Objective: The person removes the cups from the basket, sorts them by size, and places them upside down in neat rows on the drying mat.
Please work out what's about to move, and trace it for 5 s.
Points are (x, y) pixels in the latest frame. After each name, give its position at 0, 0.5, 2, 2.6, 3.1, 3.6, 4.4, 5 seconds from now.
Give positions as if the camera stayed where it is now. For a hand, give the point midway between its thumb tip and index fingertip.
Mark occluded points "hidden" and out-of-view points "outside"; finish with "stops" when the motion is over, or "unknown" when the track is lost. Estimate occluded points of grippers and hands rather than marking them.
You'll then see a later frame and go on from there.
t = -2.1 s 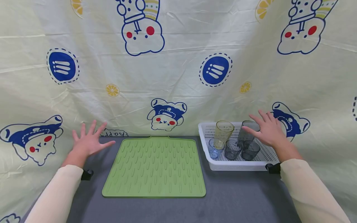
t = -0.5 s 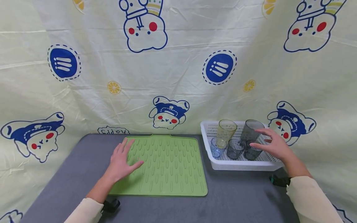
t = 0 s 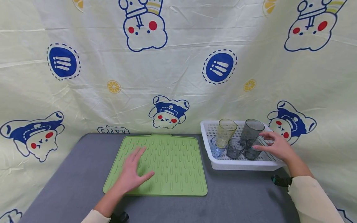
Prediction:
small smoky grey glass: (252, 151) (252, 151) (253, 150) (255, 148) (255, 146) (250, 144) (234, 143) (220, 148)
left hand: (157, 158) (168, 165) (177, 164) (181, 159) (186, 156) (190, 156) (197, 154) (204, 153)
right hand: (261, 140) (260, 144) (259, 147) (259, 145) (259, 144) (256, 141) (238, 142) (227, 147)

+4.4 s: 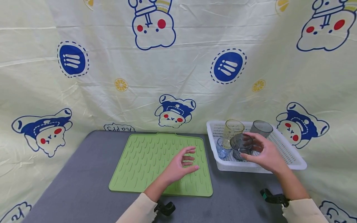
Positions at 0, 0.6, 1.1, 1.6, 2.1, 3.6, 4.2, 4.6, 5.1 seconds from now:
small smoky grey glass: (242, 144) (227, 149) (219, 153) (218, 155) (217, 156) (207, 159) (198, 154) (191, 152) (184, 150)
left hand: (203, 155) (210, 154) (214, 152) (214, 152) (215, 154) (205, 157) (193, 157) (179, 161) (162, 166)
right hand: (246, 143) (234, 149) (224, 153) (220, 154) (218, 156) (216, 157) (208, 153) (201, 151) (193, 149)

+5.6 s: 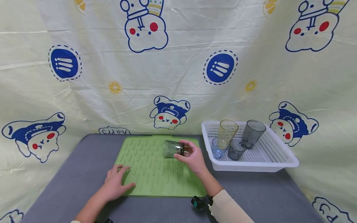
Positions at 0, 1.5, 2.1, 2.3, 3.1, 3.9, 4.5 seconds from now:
small smoky grey glass: (173, 149) (156, 144) (149, 144) (145, 144) (137, 145) (135, 148) (135, 148)
left hand: (141, 174) (127, 176) unknown
right hand: (183, 147) (166, 140) (158, 140) (155, 140) (145, 140) (142, 142) (142, 143)

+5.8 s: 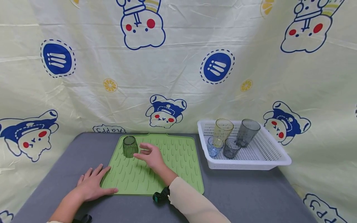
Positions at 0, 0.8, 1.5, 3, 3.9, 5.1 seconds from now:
right hand: (144, 148) (165, 153) (183, 159) (232, 152) (243, 137) (238, 139)

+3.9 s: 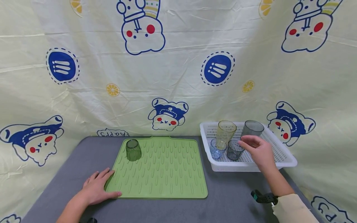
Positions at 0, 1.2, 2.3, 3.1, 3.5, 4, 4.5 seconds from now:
right hand: (246, 139) (241, 140) (240, 145) (240, 146) (240, 147) (242, 144) (242, 142)

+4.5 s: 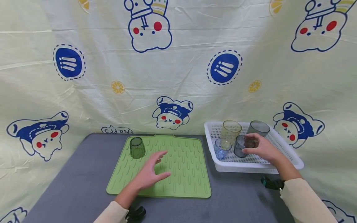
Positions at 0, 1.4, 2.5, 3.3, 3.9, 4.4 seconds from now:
small smoky grey glass: (242, 146) (214, 154) (199, 157) (198, 159) (193, 159) (188, 162)
left hand: (176, 160) (196, 158) (198, 156) (198, 156) (192, 158) (187, 159)
right hand: (247, 143) (219, 151) (205, 157) (201, 158) (202, 156) (197, 159)

